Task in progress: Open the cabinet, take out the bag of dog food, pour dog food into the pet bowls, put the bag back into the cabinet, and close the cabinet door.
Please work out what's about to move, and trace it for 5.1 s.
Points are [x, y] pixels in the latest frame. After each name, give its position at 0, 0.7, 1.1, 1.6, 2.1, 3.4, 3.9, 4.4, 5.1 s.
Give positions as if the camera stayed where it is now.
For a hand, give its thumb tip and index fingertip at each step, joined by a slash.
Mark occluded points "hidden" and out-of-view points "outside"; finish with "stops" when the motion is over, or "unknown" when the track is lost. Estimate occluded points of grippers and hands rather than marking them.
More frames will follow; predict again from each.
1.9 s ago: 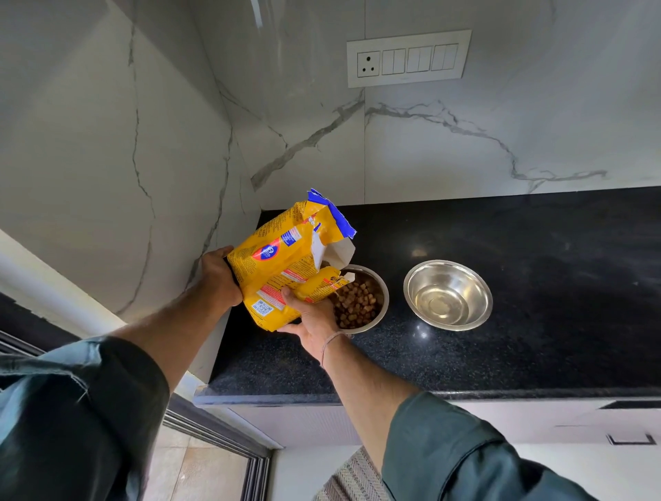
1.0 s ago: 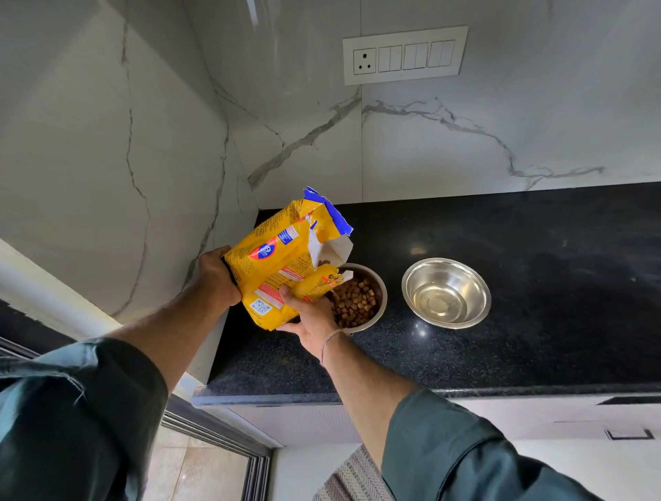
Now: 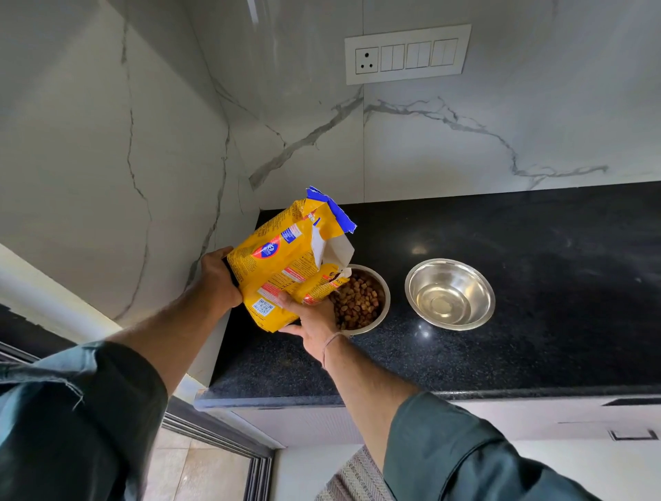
right hand: [275, 297]/[288, 281] [276, 292]/[290, 277] [278, 293]/[291, 277] [280, 292]/[292, 277] [280, 290]/[290, 277] [279, 290]/[291, 272] [283, 289]/[292, 272] stops

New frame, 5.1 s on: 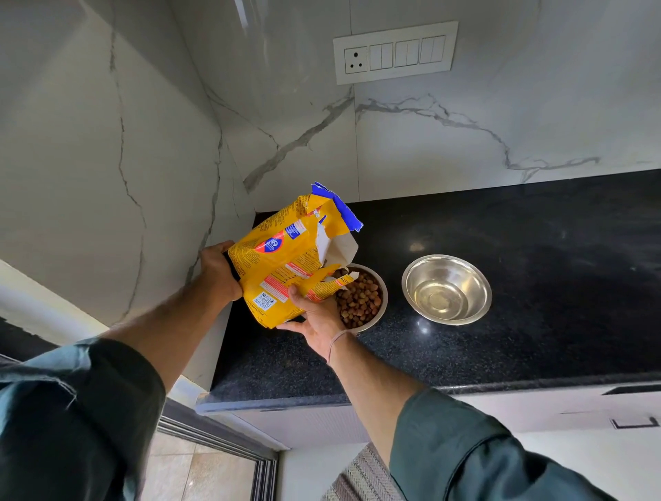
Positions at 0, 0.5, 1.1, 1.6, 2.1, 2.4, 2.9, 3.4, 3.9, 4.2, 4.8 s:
yellow dog food bag: [292, 256] [289, 259] [292, 258] [292, 258] [281, 263] [277, 262] [271, 227] [259, 89] outside outside outside
left hand: [228, 246]/[245, 252] [226, 249]/[246, 255] [225, 248]/[247, 254] [226, 249]/[247, 256] [221, 263]/[247, 259] [218, 273]/[244, 261] [218, 259]/[242, 238] [208, 156]/[248, 125] outside outside outside
right hand: [285, 289]/[294, 274] [284, 291]/[292, 279] [286, 289]/[294, 277] [287, 289]/[294, 278] [283, 293]/[294, 280] [282, 293]/[293, 280] [282, 250]/[302, 225] [276, 114]/[310, 79] outside outside outside

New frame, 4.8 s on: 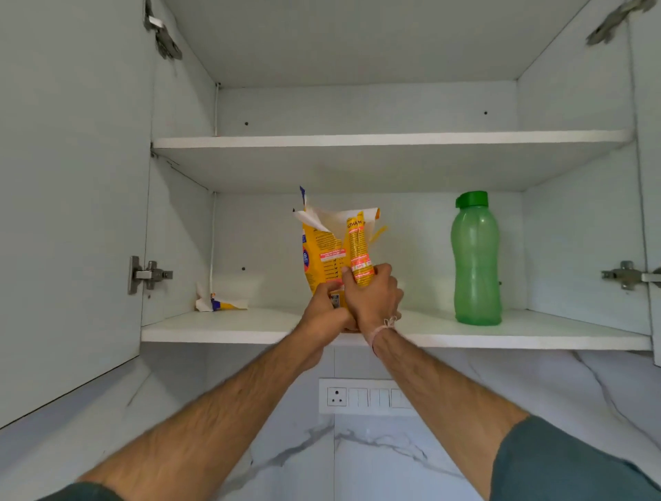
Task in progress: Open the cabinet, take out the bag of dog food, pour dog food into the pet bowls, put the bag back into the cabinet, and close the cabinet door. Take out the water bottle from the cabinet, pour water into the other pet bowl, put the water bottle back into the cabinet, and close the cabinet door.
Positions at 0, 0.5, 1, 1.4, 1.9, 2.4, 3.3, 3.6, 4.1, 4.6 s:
green plastic water bottle: [476, 261] [476, 261] [476, 261] [476, 261] [476, 261] [476, 261] [474, 255] [470, 313] [477, 494] outside
green bottle cap: [472, 199] [472, 199] [472, 199] [472, 199] [472, 199] [472, 199] [470, 178] [457, 220] [459, 397] outside
left hand: [362, 325]/[349, 283] [354, 304]/[325, 276] [325, 306]/[328, 284] [347, 302]/[319, 279] [340, 297]/[313, 281] [338, 313]/[302, 281] [377, 318]/[359, 309] [488, 275]/[430, 269] [500, 422]/[456, 397] outside/[432, 499]
right hand: [345, 265]/[369, 272] [377, 273]/[378, 277] [376, 303]/[379, 273] [360, 295]/[374, 277] [356, 298]/[374, 279] [403, 276]/[418, 271] [452, 310]/[489, 283] [458, 391]/[489, 343] outside/[479, 467] outside

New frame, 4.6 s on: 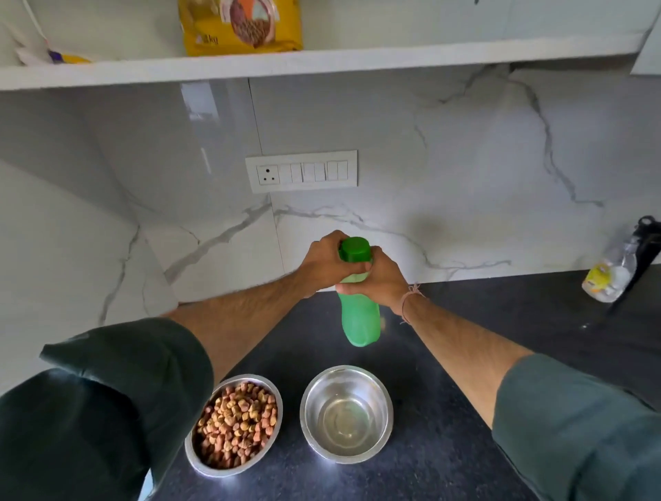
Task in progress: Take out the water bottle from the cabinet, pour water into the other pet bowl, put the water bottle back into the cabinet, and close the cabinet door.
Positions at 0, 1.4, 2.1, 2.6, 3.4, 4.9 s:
green plastic water bottle: [358, 300] [352, 313] [349, 313] [348, 310] [345, 306] [447, 432]
green bottle cap: [354, 249] [356, 265] [355, 266] [348, 237] [315, 330] [320, 345]
left hand: [369, 264]/[353, 245] [363, 276]/[361, 254] [359, 284]/[362, 260] [357, 226]/[345, 234] [319, 341]/[311, 323] [447, 396]/[419, 392]
right hand: [337, 289]/[354, 261] [327, 307]/[349, 285] [326, 307]/[348, 283] [327, 307]/[352, 284] [329, 309]/[354, 281] [423, 467]/[438, 370]

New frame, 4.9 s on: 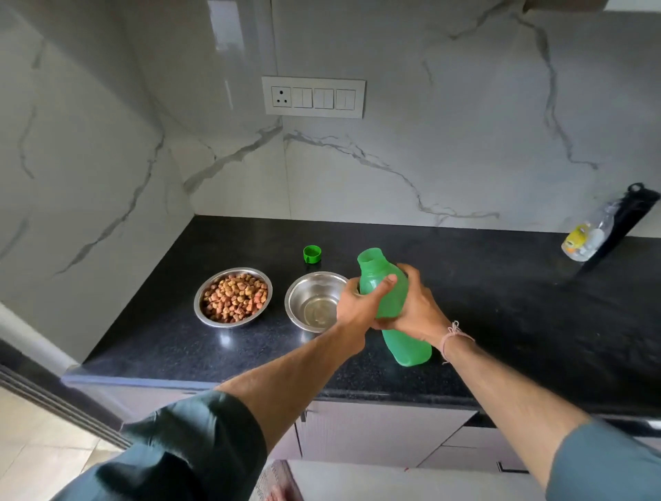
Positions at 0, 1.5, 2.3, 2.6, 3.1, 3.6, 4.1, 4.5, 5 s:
green plastic water bottle: [391, 307] [385, 329] [386, 327] [387, 327] [387, 327] [388, 329] stops
left hand: [395, 278]/[378, 282] [362, 310]/[358, 312] [363, 309]/[359, 312] [362, 308]/[358, 311] [362, 307]/[358, 310] [364, 310]/[360, 312] [365, 310]/[363, 314] stops
right hand: [368, 327]/[397, 269] [378, 354]/[383, 295] [380, 352]/[383, 293] [379, 353]/[383, 293] [379, 354]/[383, 294] [381, 355]/[384, 296] stops

